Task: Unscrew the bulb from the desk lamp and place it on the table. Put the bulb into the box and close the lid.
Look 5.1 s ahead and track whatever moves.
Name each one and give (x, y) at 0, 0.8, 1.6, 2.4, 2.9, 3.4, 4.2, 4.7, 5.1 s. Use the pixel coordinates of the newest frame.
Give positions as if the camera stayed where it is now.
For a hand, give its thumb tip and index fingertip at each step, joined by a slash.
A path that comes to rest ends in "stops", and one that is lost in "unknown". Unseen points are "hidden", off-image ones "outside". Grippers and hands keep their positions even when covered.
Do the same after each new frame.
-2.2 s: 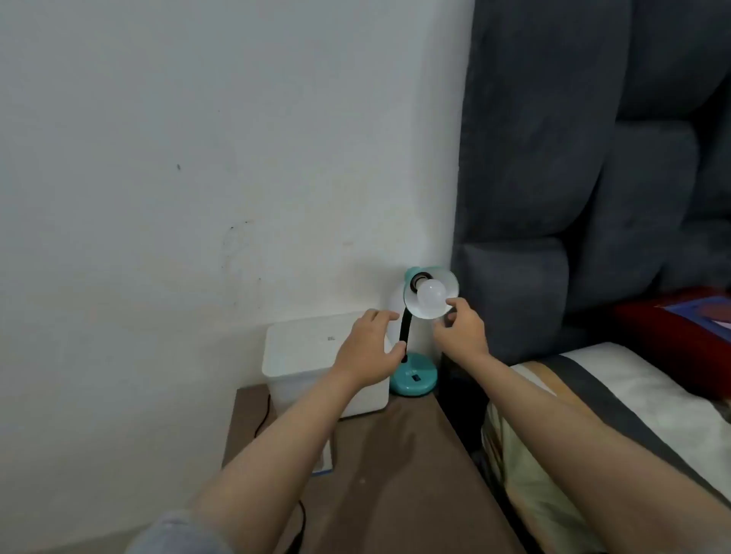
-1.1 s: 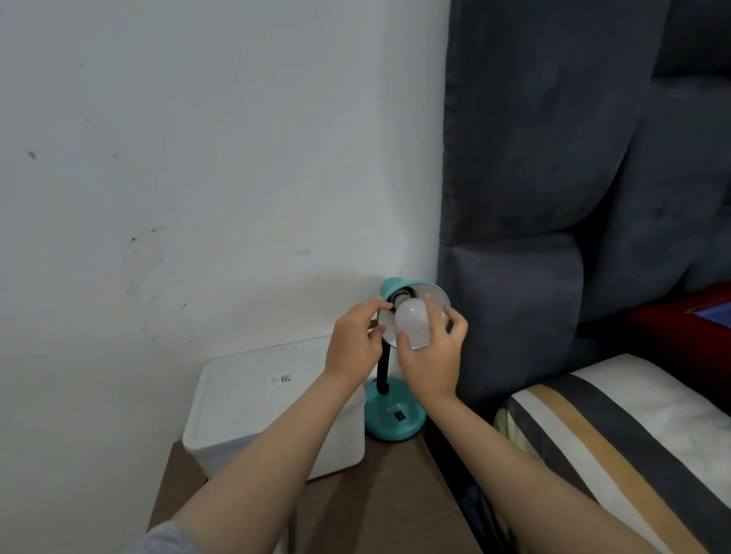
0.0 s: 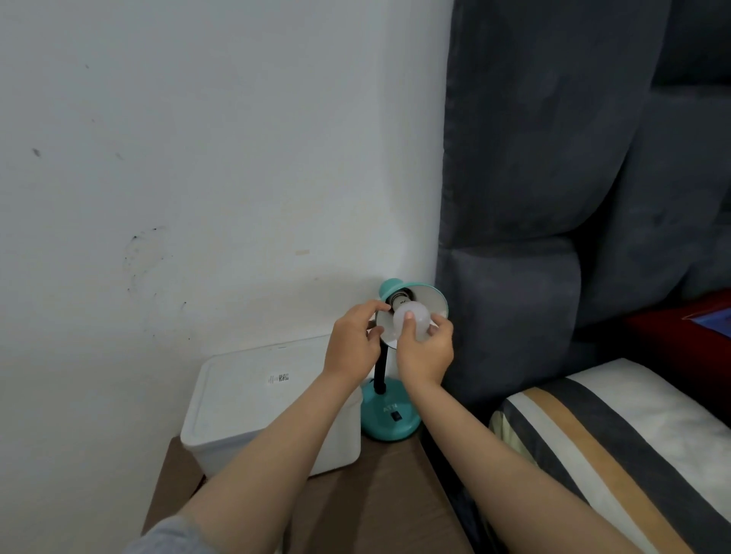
white light bulb: (411, 318) (412, 318) (412, 319) (416, 316) (413, 319) (423, 323) outside outside outside
left hand: (377, 329)/(390, 310) (377, 329)/(391, 310) (376, 330)/(391, 309) (376, 330)/(391, 310) (376, 330)/(391, 310) (378, 336)/(389, 308) (234, 515)/(225, 488) (246, 516)/(224, 485) (244, 528)/(228, 507)
right hand: (411, 313)/(433, 313) (401, 333)/(428, 305) (400, 327)/(416, 305) (404, 306)/(442, 313) (398, 319)/(436, 308) (407, 325)/(433, 314) (301, 515)/(328, 495) (296, 526)/(327, 504) (264, 523)/(274, 490)

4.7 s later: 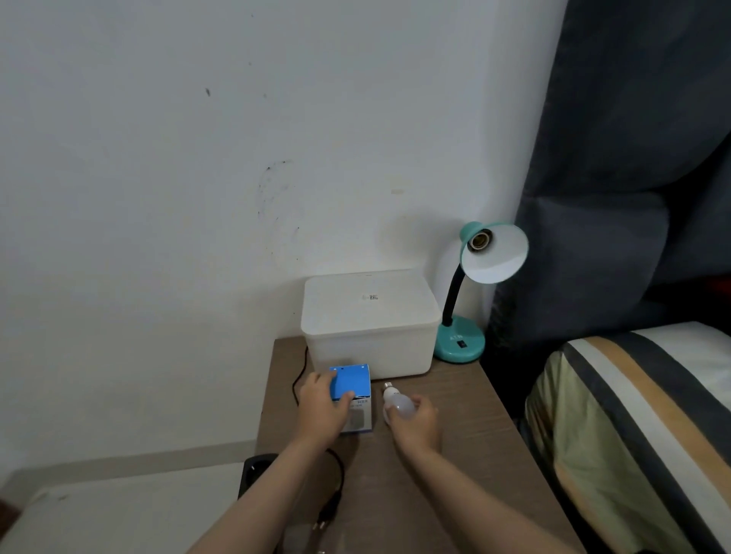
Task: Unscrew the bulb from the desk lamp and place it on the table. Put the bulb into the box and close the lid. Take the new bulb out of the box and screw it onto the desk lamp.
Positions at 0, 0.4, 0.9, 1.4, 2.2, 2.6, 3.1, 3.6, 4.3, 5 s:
white light bulb: (399, 403) (405, 402) (413, 401) stops
white light bulb: hidden hidden hidden (350, 391) (350, 389) (357, 373) (395, 390) (383, 397) (420, 380) (514, 262)
blue and white bulb carton: (353, 397) (351, 398) (350, 399) (352, 403) (352, 406) (353, 408) (353, 405) (350, 405) (354, 405) (381, 398)
left hand: (351, 389)/(332, 368) (349, 396)/(337, 381) (349, 395)/(335, 376) (358, 400)/(337, 352) (355, 409)/(337, 354) (355, 408)/(335, 355) (356, 410)/(336, 365) (355, 409)/(339, 380) (356, 399)/(345, 386) (471, 272)/(471, 248)
right hand: (383, 405)/(406, 396) (367, 394)/(372, 374) (360, 391)/(366, 371) (364, 382)/(369, 346) (342, 397)/(350, 369) (349, 377)/(360, 353) (369, 343)/(379, 346) (361, 391)/(365, 385) (413, 381)/(409, 358) (495, 271)/(514, 245)

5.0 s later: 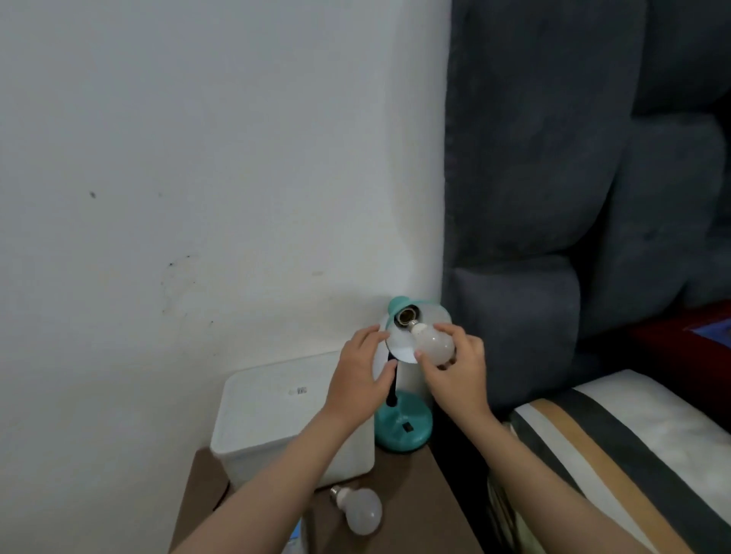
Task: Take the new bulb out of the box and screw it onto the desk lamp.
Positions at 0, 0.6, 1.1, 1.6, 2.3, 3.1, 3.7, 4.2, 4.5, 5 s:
white light bulb: (433, 344) (418, 330) stops
left hand: (393, 359)/(390, 332) (387, 342)/(400, 319) stops
right hand: (417, 354)/(432, 325) (409, 342)/(422, 320) (410, 347)/(421, 318) (409, 347)/(421, 322) (406, 351)/(417, 322) (406, 344)/(424, 320) (405, 347)/(421, 321) (405, 335)/(428, 321) (409, 349)/(415, 319) (409, 346)/(421, 316)

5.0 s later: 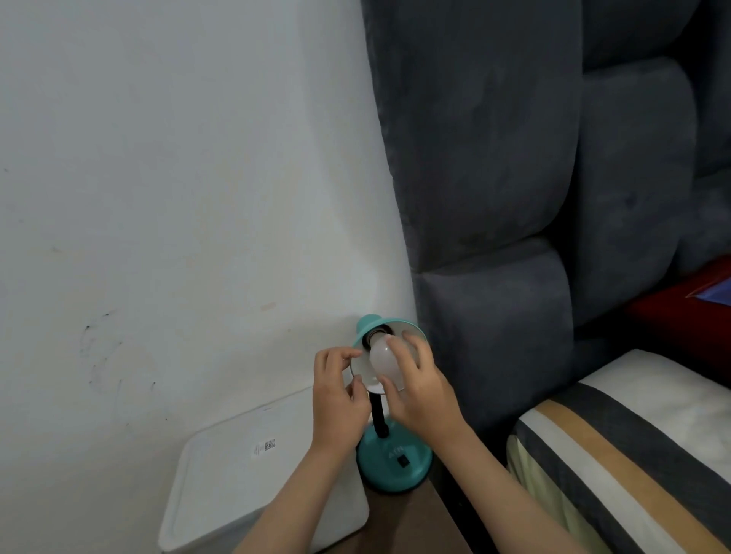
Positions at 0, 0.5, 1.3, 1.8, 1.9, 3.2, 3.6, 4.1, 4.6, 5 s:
left hand: (356, 376)/(364, 353) (356, 378)/(366, 354) (356, 376)/(365, 352) (357, 376)/(364, 353) (357, 376)/(364, 354) (359, 377)/(365, 352) (359, 376)/(365, 352) (359, 374)/(369, 350) (352, 378)/(361, 352) (321, 424)/(306, 391)
right hand: (379, 375)/(388, 338) (374, 367)/(395, 337) (376, 375)/(392, 338) (381, 379)/(383, 342) (380, 377)/(385, 343) (376, 371)/(400, 341) (376, 367)/(400, 340) (377, 360)/(406, 337) (382, 369)/(405, 337) (372, 394)/(377, 376)

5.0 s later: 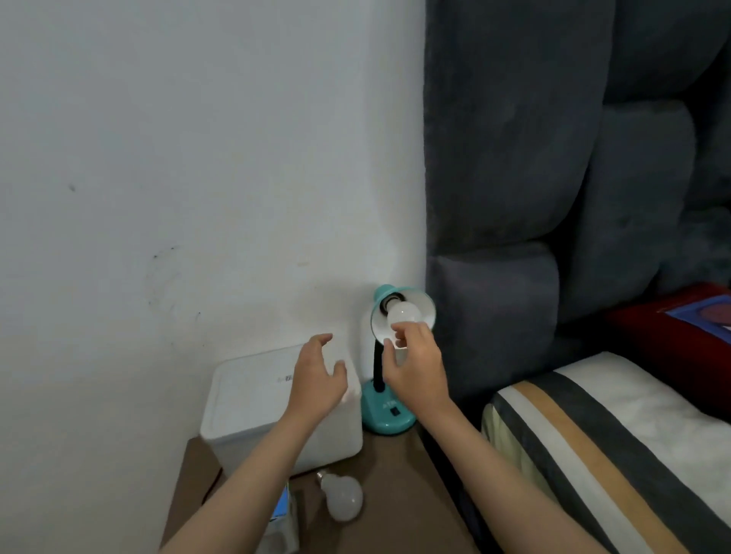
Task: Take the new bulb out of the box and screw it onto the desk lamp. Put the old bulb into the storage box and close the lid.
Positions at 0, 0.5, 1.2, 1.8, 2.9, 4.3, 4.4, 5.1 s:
white light bulb: (342, 496) (342, 496) (342, 496) (342, 496) (346, 487) (303, 370) stops
white storage box lid: (274, 386) (279, 383) (271, 380) outside outside outside outside outside
left hand: (341, 361)/(330, 335) (269, 417)/(226, 398) (258, 436)/(207, 390) outside (254, 452)/(214, 426) (249, 420)/(207, 398) (247, 421)/(208, 399) outside
right hand: (387, 342)/(393, 329) (308, 413)/(338, 362) (312, 427)/(343, 355) outside (331, 506)/(346, 464) (311, 377)/(324, 352) (323, 410)/(334, 385) outside

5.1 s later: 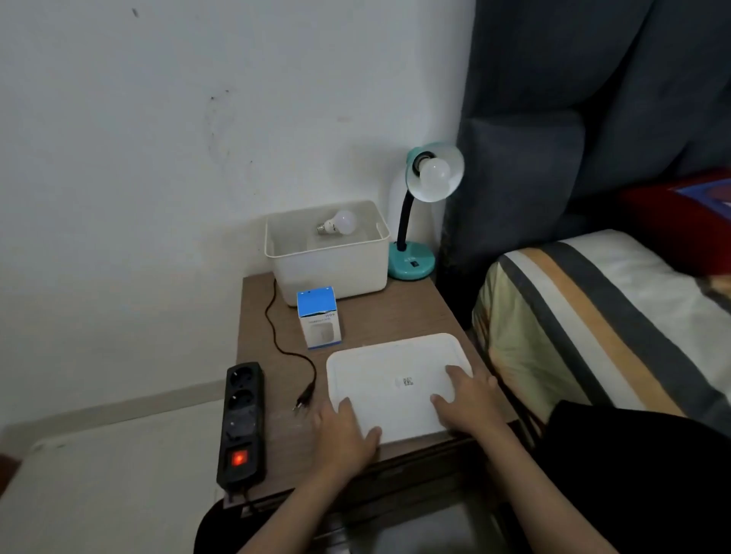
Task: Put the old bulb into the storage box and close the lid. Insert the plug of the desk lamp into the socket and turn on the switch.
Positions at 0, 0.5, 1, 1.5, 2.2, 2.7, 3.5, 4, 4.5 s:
white storage box lid: (401, 386) (382, 308) (327, 216) (323, 219) (324, 226) stops
black lamp plug with cord: (305, 396) (305, 396) (305, 396) (305, 396) (305, 396) (305, 396) (286, 377) (243, 371) (241, 377)
left hand: (379, 422)/(350, 402) (360, 351)/(332, 321) (308, 238)/(290, 236) (303, 230)/(288, 233) (299, 238)/(286, 234) (283, 272)/(270, 253) (265, 433)/(245, 408) stops
right hand: (433, 392)/(452, 363) (420, 320)/(441, 285) (351, 226)/(366, 208) (347, 224)/(360, 212) (345, 228)/(358, 214) (336, 270)/(338, 261) (280, 366)/(283, 358) (241, 368)/(233, 363) (238, 378)/(231, 374)

